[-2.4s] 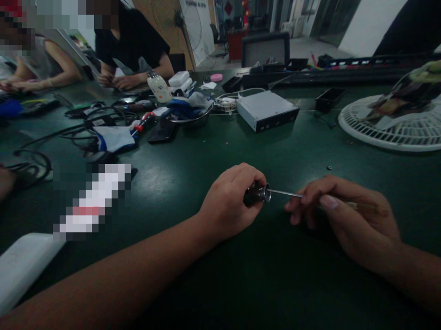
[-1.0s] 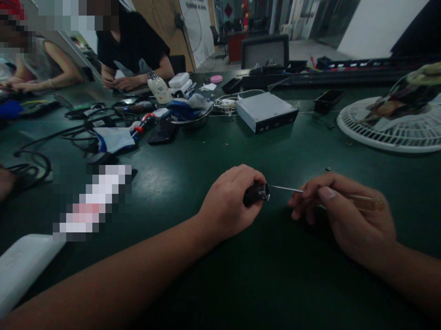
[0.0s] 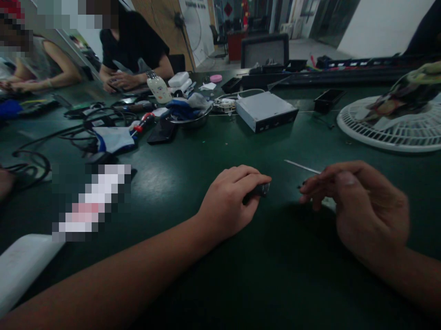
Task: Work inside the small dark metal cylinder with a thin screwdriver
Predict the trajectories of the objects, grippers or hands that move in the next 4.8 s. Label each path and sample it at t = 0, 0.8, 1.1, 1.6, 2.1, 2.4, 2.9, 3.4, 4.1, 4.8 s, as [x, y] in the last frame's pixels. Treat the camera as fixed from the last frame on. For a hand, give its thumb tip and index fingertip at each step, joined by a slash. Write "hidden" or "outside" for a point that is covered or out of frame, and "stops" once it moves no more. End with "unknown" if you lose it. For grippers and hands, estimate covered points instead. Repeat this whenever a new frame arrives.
small dark metal cylinder: [260, 190] [264, 191] [263, 191] [263, 190] [267, 193] [270, 199] [273, 203] [253, 188] [257, 192] [257, 191]
thin screwdriver with amber handle: [336, 178] [316, 181] [317, 182] [320, 185] [328, 184] [330, 183] [324, 182] [327, 189] [333, 203] [333, 206]
left hand: [256, 193]/[270, 181] [262, 198]/[276, 182] [261, 196]/[275, 181] [262, 196]/[275, 180] [267, 201]/[280, 183] [273, 210]/[284, 189] [276, 210]/[280, 196] [256, 192]/[260, 182] [257, 194]/[265, 187] [258, 195]/[266, 187]
right hand: [333, 171]/[318, 179] [303, 193]/[304, 188] [292, 200]/[309, 191] [296, 197]/[312, 195] [292, 197]/[318, 198] [290, 204]/[317, 197] [295, 200]/[307, 188] unknown

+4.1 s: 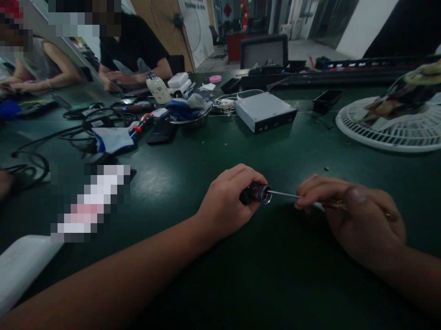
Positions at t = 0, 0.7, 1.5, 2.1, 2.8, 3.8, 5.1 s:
right hand: [347, 189]/[306, 209] [344, 191]/[304, 213] [344, 189]/[304, 209] [340, 191]/[302, 207] [339, 194]/[302, 213] [334, 194]/[300, 212] [339, 187]/[306, 210]

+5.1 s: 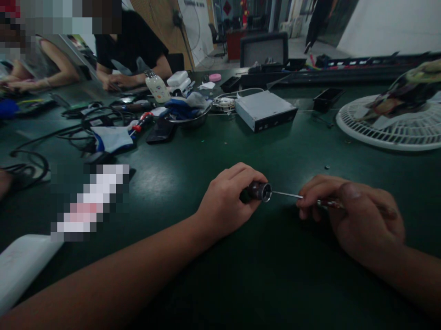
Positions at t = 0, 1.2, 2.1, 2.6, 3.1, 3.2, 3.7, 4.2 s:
left hand: [258, 194]/[265, 186] [258, 194]/[265, 186] [256, 195]/[265, 187] [257, 196]/[264, 188] [257, 195]/[265, 187] [257, 195]/[265, 187] [256, 194]/[265, 185] [249, 191]/[266, 175]
right hand: [339, 186]/[306, 210] [337, 197]/[302, 214] [334, 197]/[301, 214] [331, 194]/[301, 215] [330, 188]/[301, 209] [329, 190]/[300, 208] [324, 190]/[296, 211] [313, 186]/[293, 206]

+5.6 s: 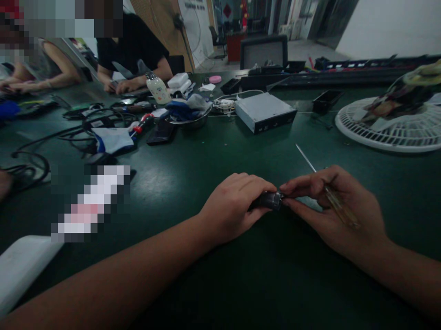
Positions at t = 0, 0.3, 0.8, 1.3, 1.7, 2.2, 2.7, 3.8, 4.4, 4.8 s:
small dark metal cylinder: [269, 201] [272, 202] [278, 210] [256, 180] [249, 179] [251, 183] [252, 185] [252, 187] stops
thin screwdriver with amber handle: [327, 186] [325, 184] [320, 186] [325, 188] [317, 192] [317, 192] [316, 192] [320, 195] [317, 201] [318, 201]
small round silver insert: [280, 196] [283, 198] [284, 209] [268, 177] [259, 177] [263, 182] [264, 184] stops
left hand: [268, 207]/[273, 195] [273, 210]/[280, 196] [277, 215]/[286, 204] [262, 190]/[264, 171] [255, 186]/[251, 166] [256, 190]/[257, 177] [256, 192]/[259, 180] [256, 194]/[260, 182] stops
right hand: [288, 202]/[310, 194] [287, 204]/[311, 193] [286, 208]/[307, 193] [329, 175]/[295, 180] [304, 185]/[304, 183] [302, 182]/[303, 188] [311, 177]/[304, 191] [313, 175]/[302, 195] [309, 179]/[300, 203] [312, 180]/[302, 204]

